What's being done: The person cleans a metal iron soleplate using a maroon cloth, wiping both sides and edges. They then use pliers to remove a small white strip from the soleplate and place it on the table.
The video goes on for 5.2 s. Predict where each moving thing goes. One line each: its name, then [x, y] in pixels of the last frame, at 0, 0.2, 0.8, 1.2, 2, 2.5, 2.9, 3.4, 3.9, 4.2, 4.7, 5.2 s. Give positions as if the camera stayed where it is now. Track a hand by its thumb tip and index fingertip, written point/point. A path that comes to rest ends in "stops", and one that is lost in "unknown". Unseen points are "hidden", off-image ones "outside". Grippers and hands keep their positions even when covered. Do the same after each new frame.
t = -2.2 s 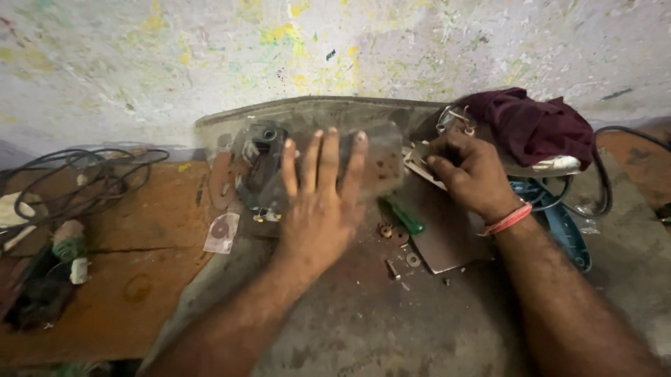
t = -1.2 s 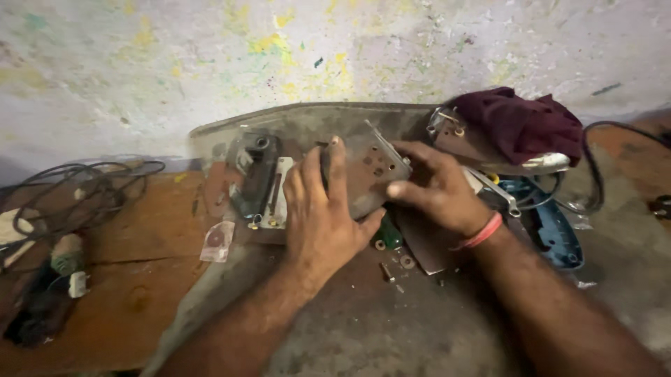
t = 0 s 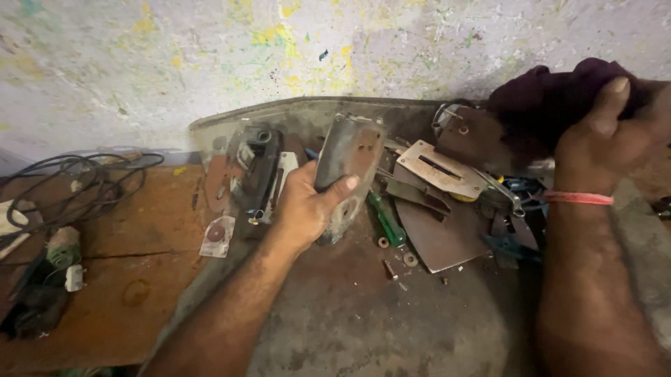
metal iron soleplate cover: [346, 176] [353, 175] [347, 171] [370, 162] [376, 170] [381, 173] [378, 172] [386, 175] [378, 170] stops
maroon cloth: [561, 105] [546, 106] [571, 117] [529, 117] [506, 127] [518, 132] [498, 131] [520, 137] [507, 135] [503, 136] [516, 135] [513, 132]
left hand: [352, 179]/[351, 171] [361, 188]/[357, 177] [355, 181]/[353, 167] [382, 176]/[373, 161] [391, 178]/[382, 160] [394, 180]/[385, 163] [397, 177]/[384, 157] [400, 183]/[385, 155] [394, 179]/[384, 170] [400, 174]/[384, 152] [400, 178]/[386, 162] [394, 184]/[381, 168]
right hand: [610, 87]/[623, 80] [595, 85]/[611, 84] [649, 84]/[652, 74] [437, 145]/[433, 134] [401, 164]/[402, 156] [421, 135]/[429, 134] [400, 183]/[401, 174] [428, 138]/[435, 136] [407, 160]/[412, 155] [403, 173]/[404, 164] [422, 141]/[425, 141] [407, 160]/[412, 155]

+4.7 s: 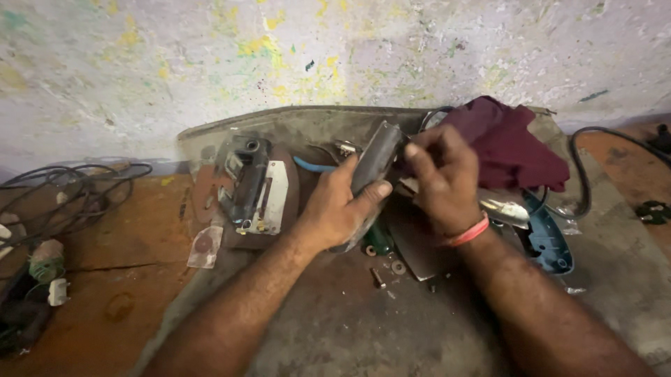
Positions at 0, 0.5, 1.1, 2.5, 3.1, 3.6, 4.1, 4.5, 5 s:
metal iron soleplate cover: [373, 178] [369, 180] [366, 182] [386, 179] [350, 174] [351, 177] [356, 179] [351, 186] [349, 181]
maroon cloth: [501, 145] [496, 142] [489, 143] [508, 142] [503, 143] [522, 118] [545, 88] [496, 175] [494, 179]
left hand: [389, 187]/[376, 171] [383, 193]/[371, 177] [384, 194]/[371, 168] [413, 207]/[357, 116] [319, 155]/[362, 153] [329, 160]/[357, 145] [325, 155]/[365, 153] [332, 149]/[365, 140] [340, 153]/[369, 141]
right hand: [410, 150]/[414, 150] [394, 169]/[399, 164] [393, 177]/[393, 173] [422, 158]/[430, 138] [441, 174]/[425, 161] unknown

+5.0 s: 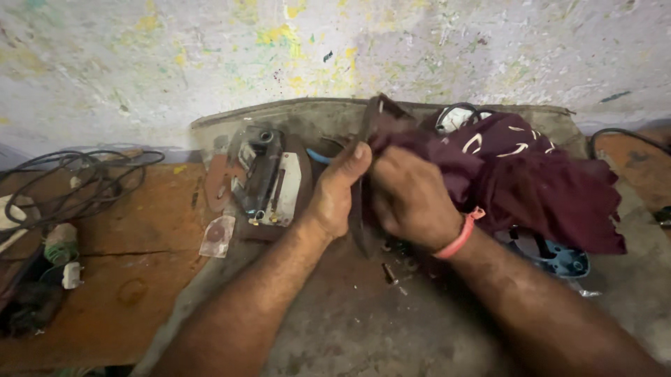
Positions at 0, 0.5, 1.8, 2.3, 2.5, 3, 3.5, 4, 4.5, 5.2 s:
metal iron soleplate cover: [365, 176] [373, 178] [377, 174] [373, 161] [378, 170] [368, 155] [376, 173] [372, 147] [353, 144] [351, 136]
maroon cloth: [516, 178] [535, 181] [534, 180] [523, 178] [530, 177] [516, 179] [532, 179] stops
left hand: [358, 147]/[386, 135] [368, 151]/[384, 131] [368, 150]/[391, 130] [351, 144]/[373, 130] [361, 148]/[383, 132] [347, 144]/[373, 132] [365, 146]/[385, 131] [368, 153]/[354, 97] [378, 159]/[312, 97] [333, 137]/[323, 130]
right hand: [380, 192]/[368, 169] [388, 179]/[387, 160] [398, 182]/[390, 160] [402, 192]/[385, 173] [428, 145]/[443, 109] [372, 203]/[353, 175] [404, 180]/[394, 159] [401, 234]/[381, 230] [371, 216]/[395, 195] [414, 156]/[415, 138]

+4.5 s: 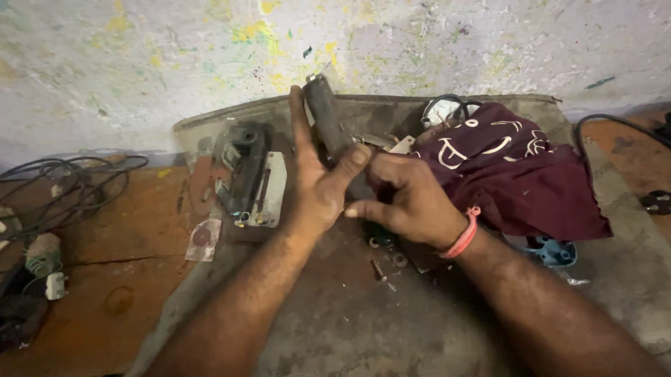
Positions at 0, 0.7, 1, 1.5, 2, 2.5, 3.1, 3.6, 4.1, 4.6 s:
metal iron soleplate cover: [335, 141] [333, 133] [351, 157] [365, 172] [367, 169] [336, 140] [353, 155] [377, 187] [364, 175] [294, 122]
maroon cloth: [514, 173] [515, 174] [514, 173] [519, 173] [524, 174] [502, 173] [517, 174] [525, 171] [519, 171] [499, 174]
left hand: [357, 156]/[292, 95] [314, 135]/[304, 128] [347, 145]/[338, 120] [360, 150]/[357, 125] [356, 146]/[353, 121] [313, 134]/[310, 119] [329, 140]/[322, 117] [357, 159]/[366, 144] [341, 145]/[348, 136] [249, 111]/[266, 95]
right hand: [359, 213]/[382, 191] [399, 151]/[400, 132] [398, 157]/[403, 142] [387, 132]/[391, 116] [399, 125]/[403, 115] [353, 222]/[356, 212] [399, 150]/[406, 147] [426, 97]/[432, 106] [409, 112]/[423, 116] [333, 221]/[340, 214]

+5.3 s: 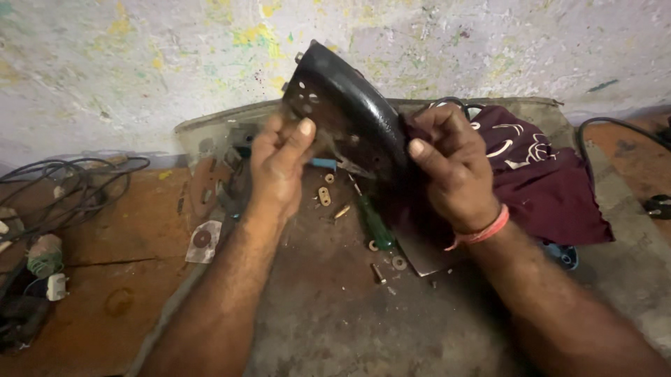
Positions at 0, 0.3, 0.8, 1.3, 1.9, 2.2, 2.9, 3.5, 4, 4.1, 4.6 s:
metal iron soleplate cover: [346, 117] [353, 169] [369, 145] [369, 172] [361, 181] [321, 134] [333, 138] [351, 157] [348, 152] [372, 180] [355, 176]
maroon cloth: [519, 178] [516, 178] [487, 161] [518, 174] [516, 173] [512, 173] [495, 169] [508, 174] [507, 173] [514, 175] [507, 173]
left hand: [311, 124]/[309, 100] [365, 196]/[341, 110] [355, 173]/[332, 166] [356, 160]/[360, 136] [349, 168]/[360, 146] [296, 126]/[304, 107] [327, 137]/[323, 115] [352, 151]/[352, 126] [343, 147]/[345, 128] [368, 167]/[368, 138] [358, 160]/[359, 134]
right hand: [413, 144]/[419, 135] [399, 164]/[397, 158] [502, 80]/[505, 78] [398, 149]/[397, 100] [390, 153]/[391, 103] [369, 181]/[373, 128] [352, 192]/[353, 131] [357, 181]/[361, 119] [367, 173]/[362, 118] [378, 157]/[381, 97] [372, 174]/[365, 119]

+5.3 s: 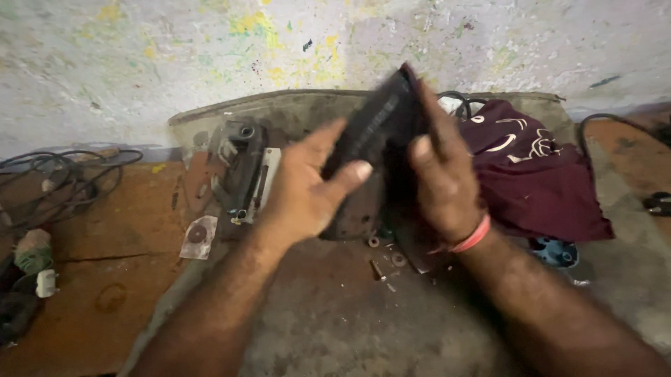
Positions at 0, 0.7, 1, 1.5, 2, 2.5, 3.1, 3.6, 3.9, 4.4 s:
metal iron soleplate cover: [372, 157] [389, 160] [378, 151] [338, 157] [361, 153] [374, 135] [387, 126] [314, 133] [331, 145] [300, 142]
maroon cloth: [521, 173] [543, 174] [562, 143] [623, 170] [584, 159] stops
left hand: [375, 167]/[370, 121] [385, 190]/[376, 140] [374, 180]/[360, 133] [337, 157]/[334, 130] [340, 150]/[350, 128] [343, 145]/[332, 108] [397, 199]/[340, 96] [278, 127]/[312, 124] [297, 152]/[304, 138] [262, 137]/[268, 114]
right hand: [419, 140]/[422, 87] [446, 117]/[432, 108] [601, 50]/[600, 43] [515, 85]/[519, 66] [396, 167]/[380, 144] [397, 163]/[393, 139] [398, 148]/[397, 136] [406, 150]/[403, 132] [417, 144]/[416, 129] [460, 162]/[489, 118]

